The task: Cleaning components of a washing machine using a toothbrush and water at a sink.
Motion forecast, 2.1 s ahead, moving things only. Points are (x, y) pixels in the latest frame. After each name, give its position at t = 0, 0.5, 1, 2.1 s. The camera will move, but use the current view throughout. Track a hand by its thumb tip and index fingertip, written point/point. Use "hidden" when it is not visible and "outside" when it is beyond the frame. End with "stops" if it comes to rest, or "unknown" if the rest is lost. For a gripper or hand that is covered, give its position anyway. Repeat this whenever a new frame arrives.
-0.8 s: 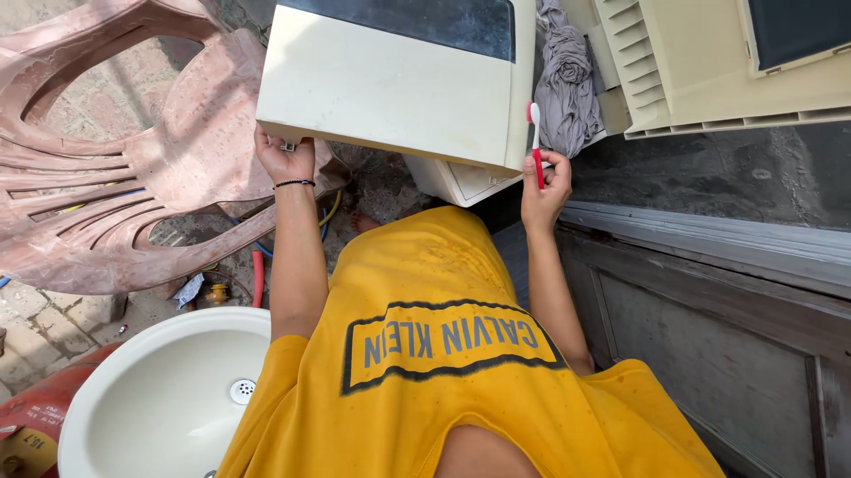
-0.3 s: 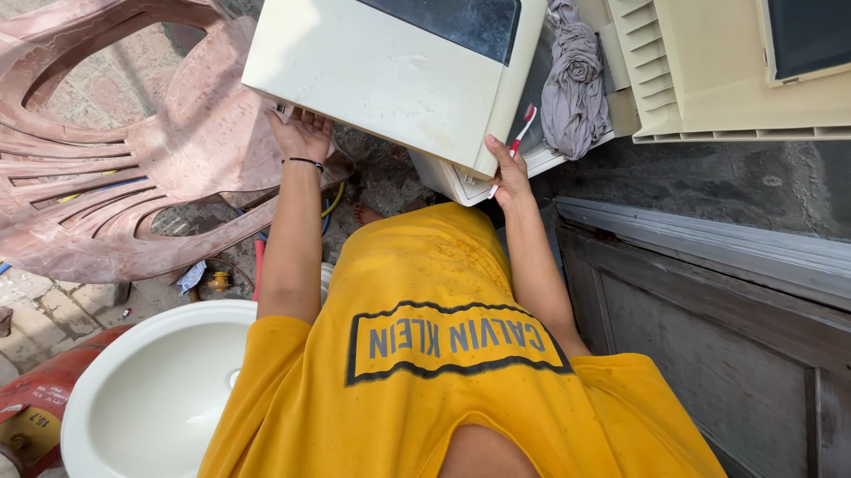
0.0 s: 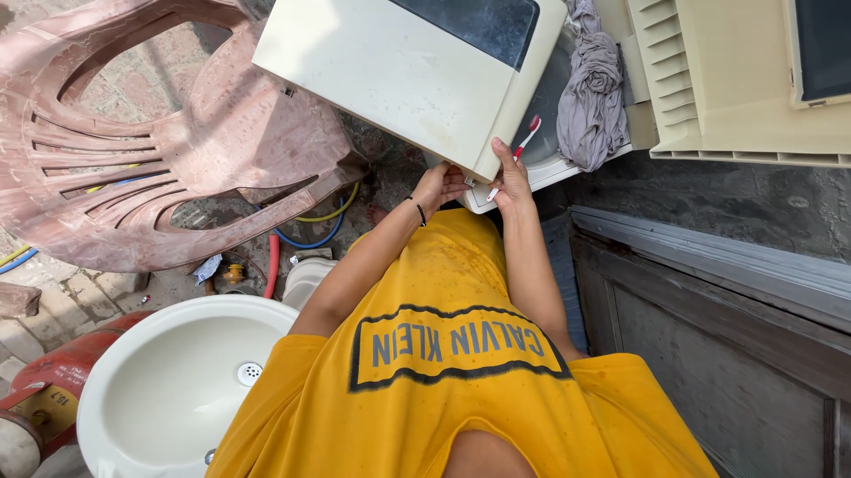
red and white toothbrush: (517, 154) (516, 194) (477, 193) (547, 159)
left hand: (448, 158)/(465, 172) (451, 162)/(467, 166) (446, 164)/(464, 165) (436, 158)/(452, 158)
right hand: (497, 140)/(493, 143) (537, 194)/(528, 191) (485, 199)/(493, 199) (545, 174)/(550, 174)

